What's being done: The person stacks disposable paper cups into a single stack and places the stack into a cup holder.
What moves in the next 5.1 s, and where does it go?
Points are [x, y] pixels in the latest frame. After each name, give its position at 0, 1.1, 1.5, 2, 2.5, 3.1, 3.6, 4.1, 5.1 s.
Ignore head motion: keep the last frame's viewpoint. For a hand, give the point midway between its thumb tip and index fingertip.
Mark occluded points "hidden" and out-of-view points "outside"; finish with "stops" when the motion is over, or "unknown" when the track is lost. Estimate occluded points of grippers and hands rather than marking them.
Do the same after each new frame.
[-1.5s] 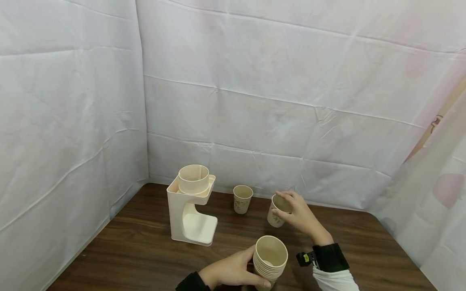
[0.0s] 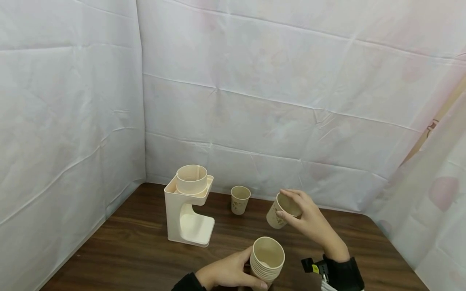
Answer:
beige paper cup: [282, 211] [279, 230] [276, 239] [271, 244] [270, 248] [269, 251] stops
right hand: [279, 204] [274, 226] [270, 233] [260, 240] [259, 247] [258, 254] [256, 257] [257, 259] [261, 243]

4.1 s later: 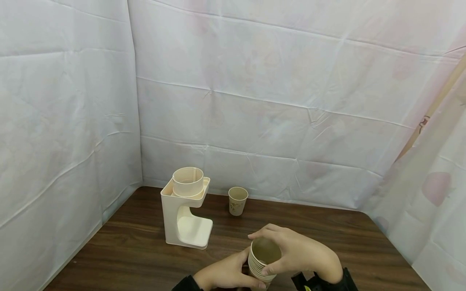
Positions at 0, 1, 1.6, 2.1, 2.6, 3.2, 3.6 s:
right hand: [254, 258] [258, 242] [260, 229] [262, 222] [261, 213] [255, 203] [244, 195]

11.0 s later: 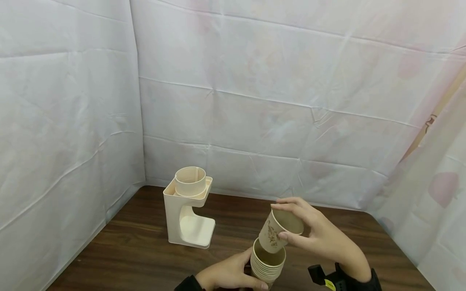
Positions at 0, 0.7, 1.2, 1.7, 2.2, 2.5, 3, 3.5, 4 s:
beige paper cup: [279, 230] [271, 245] stops
left hand: [268, 272] [268, 272] [267, 272] [267, 273] [267, 272] [267, 274] [262, 269] [258, 266] [258, 263]
right hand: [277, 225] [260, 246] [259, 255] [257, 256] [264, 247] [270, 248] [278, 261] [271, 270] [270, 267]

